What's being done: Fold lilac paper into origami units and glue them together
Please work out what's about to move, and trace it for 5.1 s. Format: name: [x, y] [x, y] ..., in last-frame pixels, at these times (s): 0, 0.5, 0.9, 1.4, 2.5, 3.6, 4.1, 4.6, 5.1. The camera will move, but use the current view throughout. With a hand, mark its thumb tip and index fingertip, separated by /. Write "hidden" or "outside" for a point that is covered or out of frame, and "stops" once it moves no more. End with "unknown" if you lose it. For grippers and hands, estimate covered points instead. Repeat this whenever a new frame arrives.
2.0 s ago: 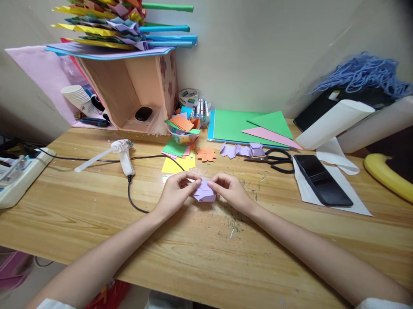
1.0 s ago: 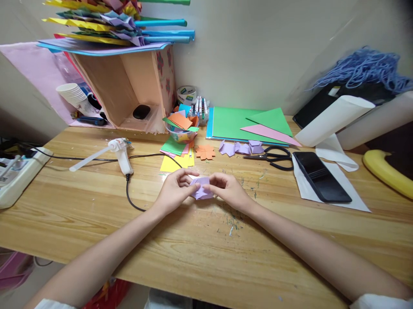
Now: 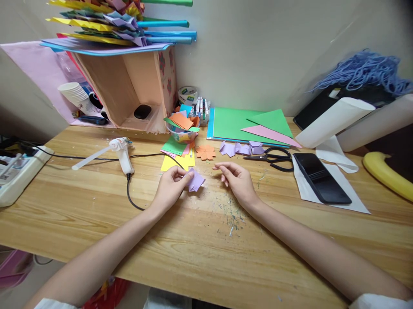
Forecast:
folded lilac paper piece: [196, 180] [196, 184] [197, 183] [201, 191] outside [137, 171] [137, 172] [136, 171] [133, 171]
white hot glue gun: [123, 154] [123, 154] [123, 154] [123, 154] [110, 154] [157, 166] [158, 167] stops
left hand: [195, 174]/[189, 177] [199, 180]/[190, 172] [196, 180]/[192, 167] [201, 184]/[203, 182] outside [137, 164]/[140, 165] [137, 164]/[139, 166] [137, 163]/[137, 165] [135, 163]/[135, 164]
right hand: [220, 166]/[216, 168] [201, 197]/[203, 192] [203, 192]/[206, 190] [209, 182]/[210, 175] [116, 168]/[123, 162] [161, 174]/[167, 183] stops

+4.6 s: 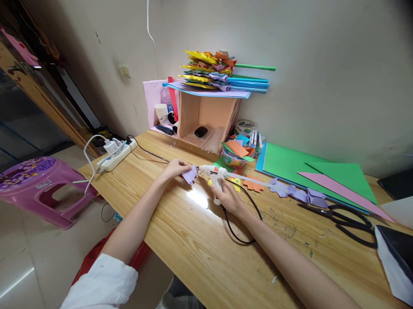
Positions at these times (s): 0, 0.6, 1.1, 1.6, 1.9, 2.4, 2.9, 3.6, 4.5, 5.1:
folded lilac paper piece: [190, 175] [188, 174] [159, 164] [236, 190] [257, 199] [259, 205] [260, 204] [255, 203] [250, 204] [250, 203]
white hot glue gun: [216, 179] [215, 179] [200, 158] [194, 159] stops
left hand: [193, 169]/[192, 170] [193, 168]/[191, 169] [168, 152]/[169, 158] [245, 182]/[239, 183] [258, 191]/[249, 189] [258, 198]/[249, 193] [260, 205]/[253, 194] [256, 202]/[247, 190] [250, 195]/[244, 189] [254, 204]/[242, 189]
right hand: [212, 185]/[217, 192] [212, 185]/[215, 193] [195, 164]/[195, 167] [233, 187]/[229, 188] [268, 199]/[262, 201] [268, 199]/[265, 200] [273, 206]/[265, 198] [268, 207]/[258, 199] [264, 214]/[254, 203] [262, 214]/[252, 205]

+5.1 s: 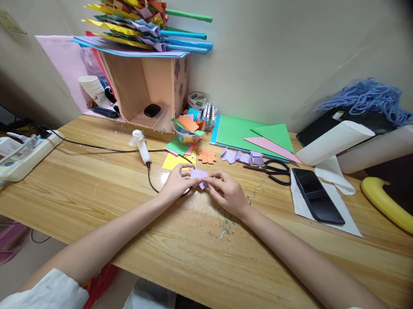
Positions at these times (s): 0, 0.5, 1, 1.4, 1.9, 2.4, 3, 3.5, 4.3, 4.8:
left hand: [203, 179]/[194, 166] [203, 185]/[200, 170] [204, 182]/[201, 171] [206, 187]/[206, 174] [206, 187]/[206, 175] [205, 187]/[206, 175] [206, 186]/[206, 175] [203, 184]/[204, 174] [202, 182]/[205, 174] [201, 174]/[204, 172]
right hand: [211, 186]/[202, 180] [210, 182]/[209, 182] [210, 180]/[210, 183] [209, 182]/[208, 186] [209, 181]/[207, 184] [209, 181]/[207, 180] [210, 181]/[207, 182] [215, 177]/[212, 177] [214, 177]/[212, 180] [212, 178]/[211, 182]

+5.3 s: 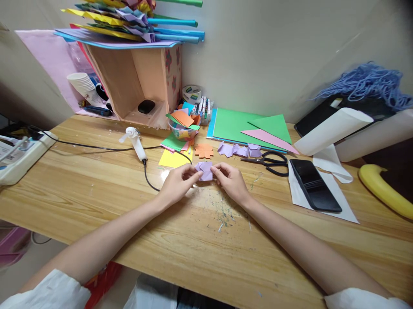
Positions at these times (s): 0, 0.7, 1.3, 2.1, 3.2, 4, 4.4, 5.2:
folded lilac paper piece: [205, 172] [202, 173] [203, 179] [198, 170] stops
left hand: [202, 173]/[200, 177] [200, 177]/[198, 180] [201, 182]/[198, 185] [198, 173]/[196, 176] stops
right hand: [212, 168]/[211, 174] [206, 186]/[202, 177] [210, 177]/[211, 178] [217, 166]/[214, 168] [208, 174]/[209, 176] [208, 173]/[207, 175] [212, 168]/[213, 171] [212, 167]/[213, 169]

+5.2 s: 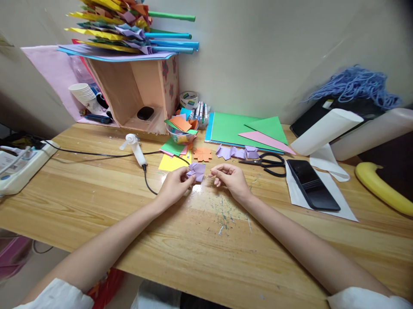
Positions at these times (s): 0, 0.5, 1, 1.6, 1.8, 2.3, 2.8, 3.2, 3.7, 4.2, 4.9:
folded lilac paper piece: [197, 172] [196, 171] [197, 172] [201, 176] [201, 178] [202, 181] [203, 178] [203, 179] [202, 180] [202, 177] [204, 181]
left hand: [196, 176]/[194, 179] [196, 176]/[194, 179] [196, 177]/[194, 180] [203, 182]/[202, 185] [205, 186]/[203, 190] [205, 189]/[201, 194] [205, 185]/[203, 189] [206, 187]/[203, 193] [206, 187]/[204, 193] [204, 183]/[200, 191] [203, 185]/[200, 193]
right hand: [211, 170]/[212, 172] [211, 171]/[209, 166] [214, 167]/[211, 171] [207, 182]/[203, 179] [207, 183]/[201, 180] [206, 182]/[204, 184] [212, 174]/[211, 177] [206, 181]/[206, 182] [208, 178]/[208, 181] [217, 166]/[216, 169] [215, 150]/[210, 159]

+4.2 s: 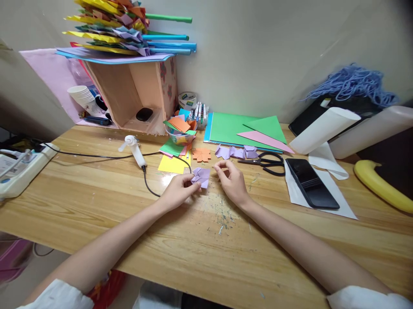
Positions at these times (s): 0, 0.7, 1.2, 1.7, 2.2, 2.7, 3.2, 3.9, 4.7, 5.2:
folded lilac paper piece: [201, 178] [203, 181] [202, 182] [205, 186] [207, 190] stops
left hand: [203, 184]/[200, 191] [203, 186]/[200, 194] [200, 187]/[199, 195] [205, 190]/[205, 195] [186, 168]/[190, 172] [178, 156]/[183, 157] [186, 165]/[187, 167] [183, 163]/[184, 165] [184, 163]/[189, 163] [175, 156]/[178, 157]
right hand: [216, 167]/[216, 169] [213, 150]/[209, 159] [174, 125]/[175, 126] [179, 126]/[174, 125] [179, 127]/[170, 124] [185, 155]/[188, 151] [188, 165]/[192, 159] [187, 162]/[192, 157] [187, 162]/[195, 155] [189, 159]/[197, 152]

